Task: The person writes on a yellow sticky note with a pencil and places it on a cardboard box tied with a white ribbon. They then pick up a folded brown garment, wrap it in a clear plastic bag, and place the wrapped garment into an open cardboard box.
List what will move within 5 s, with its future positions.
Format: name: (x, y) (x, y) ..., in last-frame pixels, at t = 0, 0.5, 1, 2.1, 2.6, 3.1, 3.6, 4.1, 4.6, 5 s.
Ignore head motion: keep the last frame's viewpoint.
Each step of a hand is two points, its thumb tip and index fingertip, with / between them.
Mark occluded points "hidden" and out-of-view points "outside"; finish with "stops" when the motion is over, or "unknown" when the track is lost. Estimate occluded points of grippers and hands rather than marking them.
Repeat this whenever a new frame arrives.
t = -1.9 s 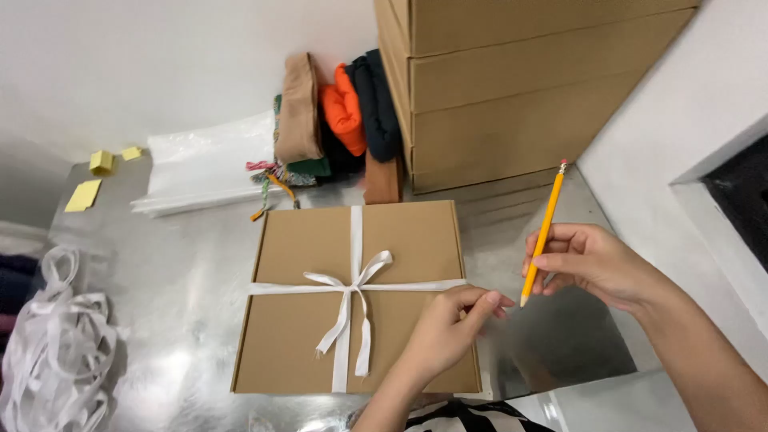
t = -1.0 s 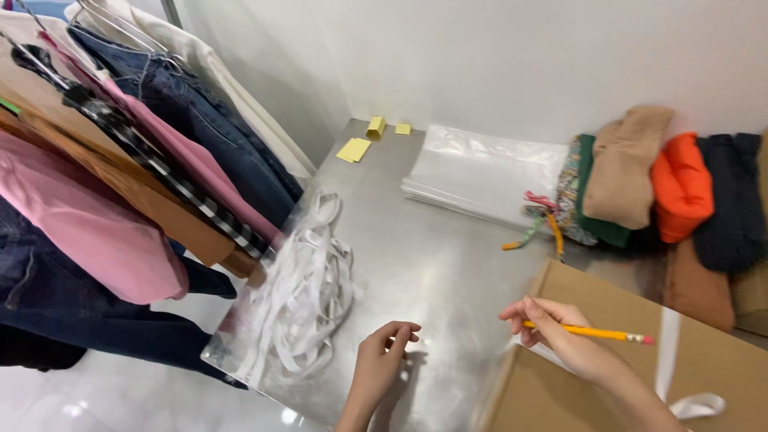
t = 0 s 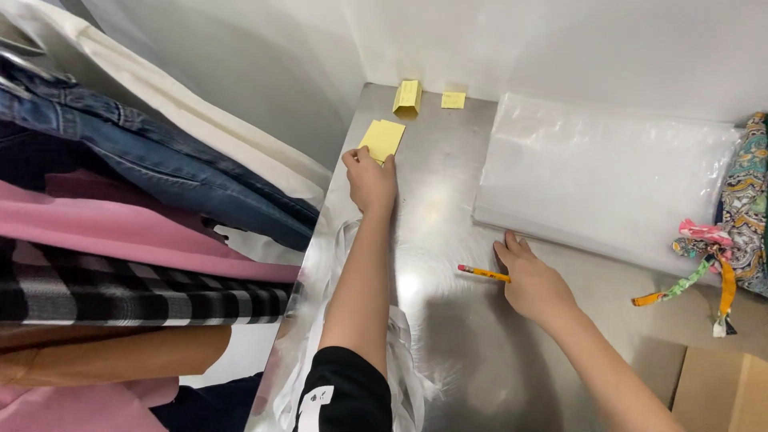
yellow pencil with pink eraser: (499, 276) (508, 284) (628, 345) outside outside outside outside outside outside outside
yellow sticky note: (383, 139) (377, 145) (531, 346) outside outside outside outside outside outside outside
left hand: (393, 161)/(368, 152) (382, 164)/(374, 169) (502, 362)/(497, 313) outside outside outside outside outside outside outside
right hand: (520, 283)/(498, 247) (520, 289)/(502, 249) (590, 337)/(564, 303) outside outside outside outside outside outside outside

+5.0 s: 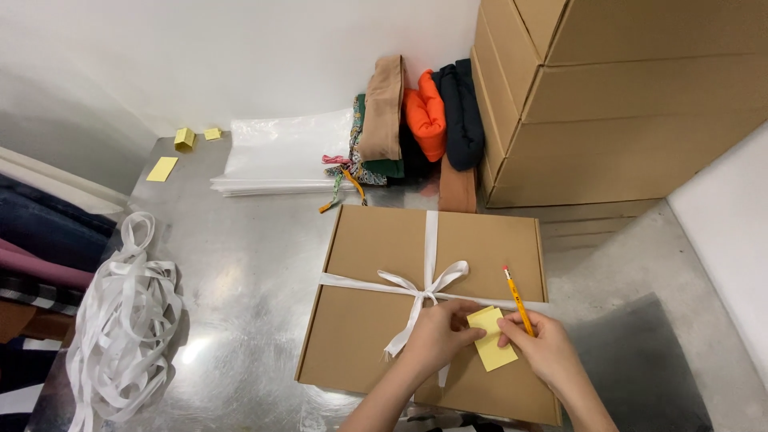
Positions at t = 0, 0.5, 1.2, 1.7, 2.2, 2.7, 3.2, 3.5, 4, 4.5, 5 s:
yellow pencil with pink eraser: (521, 307) (521, 307) (522, 320) (529, 318) (526, 324) (606, 339) (546, 317) (541, 309) (531, 306) (544, 307) (525, 305)
left hand: (480, 333)/(480, 312) (477, 326)/(483, 312) (480, 321)/(481, 306) (489, 319)/(478, 305) (487, 351)/(478, 323) (490, 371)/(480, 347) (478, 364)/(478, 353) (471, 364)/(479, 350) (469, 357)/(476, 345) (469, 358)/(477, 345) (464, 355)/(474, 347)
right hand: (500, 321)/(502, 336) (498, 321)/(503, 328) (491, 329)/(489, 324) (500, 325)/(494, 326) (501, 330)/(515, 353) (602, 306)/(546, 322) (493, 298)/(493, 301) (475, 300)/(496, 320) (482, 301)/(498, 328) (475, 304)/(484, 304) (484, 304)/(496, 328)

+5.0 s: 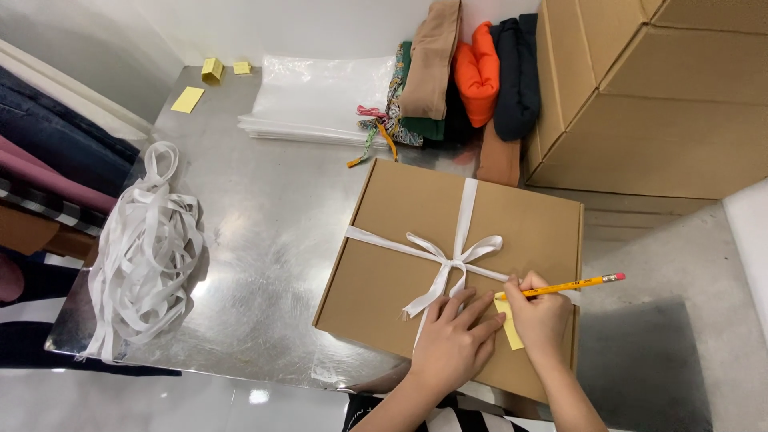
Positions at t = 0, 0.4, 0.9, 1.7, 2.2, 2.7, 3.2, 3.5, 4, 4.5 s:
yellow pencil with pink eraser: (559, 287) (563, 288) (563, 284) (568, 282) (571, 281) (573, 281) (577, 283) (581, 285) stops
right hand: (514, 279)/(524, 305) (518, 278)/(526, 306) (519, 280)/(523, 307) (520, 282)/(526, 305) (523, 284)/(531, 304) (527, 279)/(528, 304) (530, 282)/(535, 304) stops

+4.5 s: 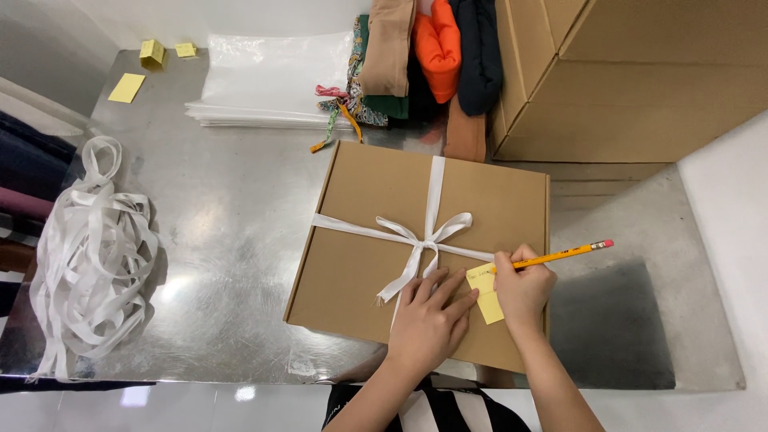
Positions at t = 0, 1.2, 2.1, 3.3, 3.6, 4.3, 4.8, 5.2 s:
yellow pencil with pink eraser: (551, 257) (535, 259) (535, 259) (575, 260) (573, 262) (574, 263) (549, 251) (536, 259)
right hand: (505, 258)/(509, 279) (495, 260)/(506, 286) (494, 261)/(502, 286) (545, 236)/(534, 251) (548, 237)/(535, 247) (551, 239)/(536, 252) (489, 249)/(512, 277) (483, 250)/(495, 281)

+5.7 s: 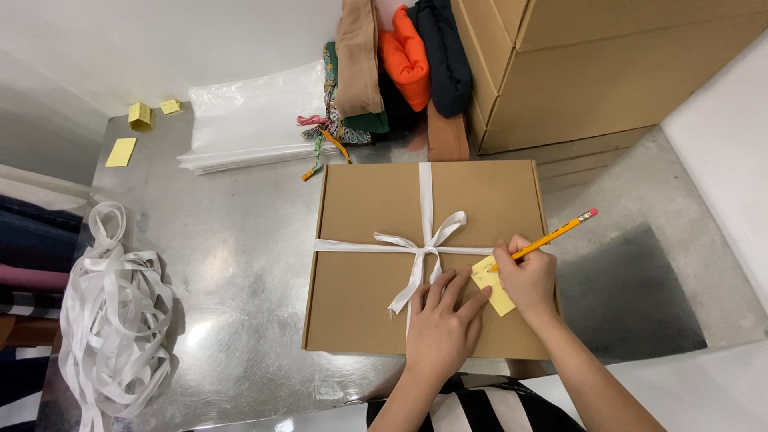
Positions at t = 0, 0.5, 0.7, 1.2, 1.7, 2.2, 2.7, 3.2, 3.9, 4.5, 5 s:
yellow pencil with pink eraser: (542, 241) (539, 241) (537, 241) (548, 238) (566, 239) (542, 248) (580, 250) (568, 252) (541, 250) (542, 246) (534, 244)
right hand: (501, 244)/(514, 271) (497, 246)/(507, 272) (499, 253)/(512, 275) (500, 240)/(515, 268) (500, 236)/(514, 250) (497, 250)/(512, 275) (524, 235)/(532, 261) (514, 242)/(524, 269) (493, 249)/(510, 277) stops

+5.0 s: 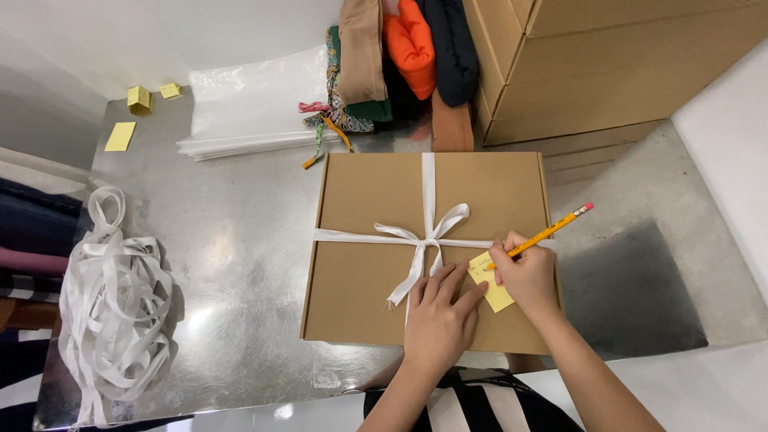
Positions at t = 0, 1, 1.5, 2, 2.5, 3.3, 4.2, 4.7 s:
yellow pencil with pink eraser: (538, 238) (546, 238) (551, 239) (561, 237) (575, 235) (548, 219) (519, 240) (348, 279)
yellow sticky note: (492, 283) (492, 281) (491, 282) (493, 282) (494, 285) (493, 287) (497, 290) (484, 300)
left hand: (470, 301)/(485, 286) (472, 302)/(484, 286) (468, 303)/(484, 287) (473, 301)/(483, 287) (468, 302)/(477, 287) (468, 309)/(478, 293) (478, 294)/(476, 288) (354, 293)/(366, 285)
right hand: (497, 245)/(509, 269) (504, 246)/(511, 269) (509, 247)/(514, 267) (512, 246)/(520, 265) (523, 227)/(524, 254) (522, 229)/(526, 251) (518, 244)/(498, 239) (361, 304)/(354, 286)

